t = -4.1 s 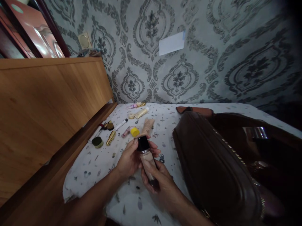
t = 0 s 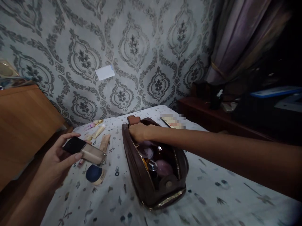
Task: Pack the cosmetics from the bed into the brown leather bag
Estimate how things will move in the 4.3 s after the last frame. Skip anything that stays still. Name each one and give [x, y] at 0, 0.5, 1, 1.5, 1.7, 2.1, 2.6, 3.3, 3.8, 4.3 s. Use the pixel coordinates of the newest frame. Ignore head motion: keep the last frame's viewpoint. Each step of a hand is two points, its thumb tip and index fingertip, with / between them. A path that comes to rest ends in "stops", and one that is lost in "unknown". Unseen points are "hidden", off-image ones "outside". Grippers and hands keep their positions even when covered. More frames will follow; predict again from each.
beige foundation bottle with black cap: [85, 151] [98, 141] [134, 129] [139, 132] [139, 135] hidden hidden hidden hidden hidden
left hand: [87, 148]/[79, 134] [99, 140]/[90, 125] [135, 129]/[128, 114] [141, 137]/[143, 129] [140, 140]/[142, 133] [137, 142]/[138, 136] [137, 144]/[138, 141] [134, 142]/[136, 142] [132, 147]/[134, 144] [133, 150]/[136, 146]

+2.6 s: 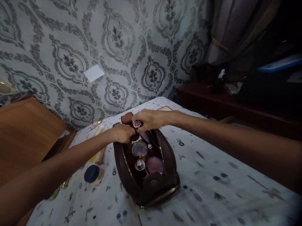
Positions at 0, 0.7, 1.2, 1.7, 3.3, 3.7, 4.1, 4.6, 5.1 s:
left hand: [128, 143]/[130, 140] [125, 142]/[129, 141] [124, 147]/[127, 143] [125, 150]/[129, 145] [128, 131]/[128, 128] [101, 130]/[106, 127] unknown
right hand: [141, 130]/[137, 129] [141, 130]/[140, 128] [140, 131]/[140, 128] [141, 130]/[139, 128] [135, 124]/[130, 123] [133, 153]/[126, 159] outside outside/[57, 221] [67, 205]/[63, 199]

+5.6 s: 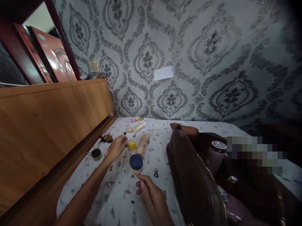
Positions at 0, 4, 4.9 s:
left hand: [124, 141]/[127, 140] [141, 120]/[140, 117] [143, 115]/[143, 114]

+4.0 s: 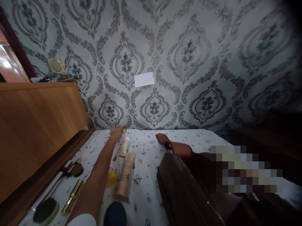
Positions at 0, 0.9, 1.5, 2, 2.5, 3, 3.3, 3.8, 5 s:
small cream jar with pale yellow lid: hidden [122, 131] [116, 169] [120, 215] [124, 220] [122, 224] outside outside outside
left hand: [123, 133]/[121, 129] [124, 130]/[123, 128] [118, 177]/[117, 161] outside/[126, 200] outside/[126, 201] outside/[126, 212] outside/[123, 218] outside/[125, 211] outside/[126, 202]

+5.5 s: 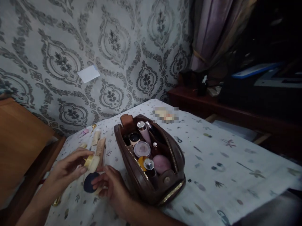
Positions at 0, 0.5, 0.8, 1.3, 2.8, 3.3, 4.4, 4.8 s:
small cream jar with pale yellow lid: [92, 163] [131, 141] [143, 140] [146, 150] [148, 158] [148, 158] [146, 157] [146, 157]
left hand: [86, 167]/[92, 157] [130, 143]/[133, 133] [146, 143]/[150, 134] [144, 152]/[148, 152] [141, 161]/[144, 160] [140, 159]/[144, 158] [75, 160]/[79, 159] [82, 171]/[89, 159]
right hand: [108, 164]/[98, 170] [104, 170]/[93, 182] [100, 173]/[91, 186] [99, 177]/[90, 189] [98, 180]/[91, 190] [98, 180]/[91, 190] [91, 182]/[97, 193] [90, 184]/[96, 191]

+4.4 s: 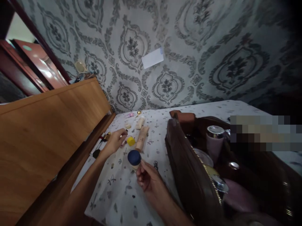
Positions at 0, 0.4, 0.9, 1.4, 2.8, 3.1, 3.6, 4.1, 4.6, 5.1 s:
beige jar with navy blue lid: [134, 159] [134, 159] [134, 159] [134, 159] [135, 156] [135, 155] [137, 152] [174, 130] [208, 151] [206, 154]
left hand: [126, 135]/[128, 136] [127, 145]/[134, 139] [130, 145]/[134, 140] [129, 147]/[132, 146] [129, 155]/[134, 144] [129, 155]/[134, 143] [131, 145]/[136, 142] [175, 134]/[172, 115] [215, 157]/[232, 153] [205, 157]/[221, 151]
right hand: [141, 160]/[141, 171] [140, 161]/[141, 169] [138, 162]/[140, 168] [139, 161]/[139, 165] [141, 158]/[139, 160] [142, 157]/[140, 159] [149, 155]/[141, 162] [150, 155]/[139, 163] [149, 158]/[138, 165] [146, 157]/[137, 165]

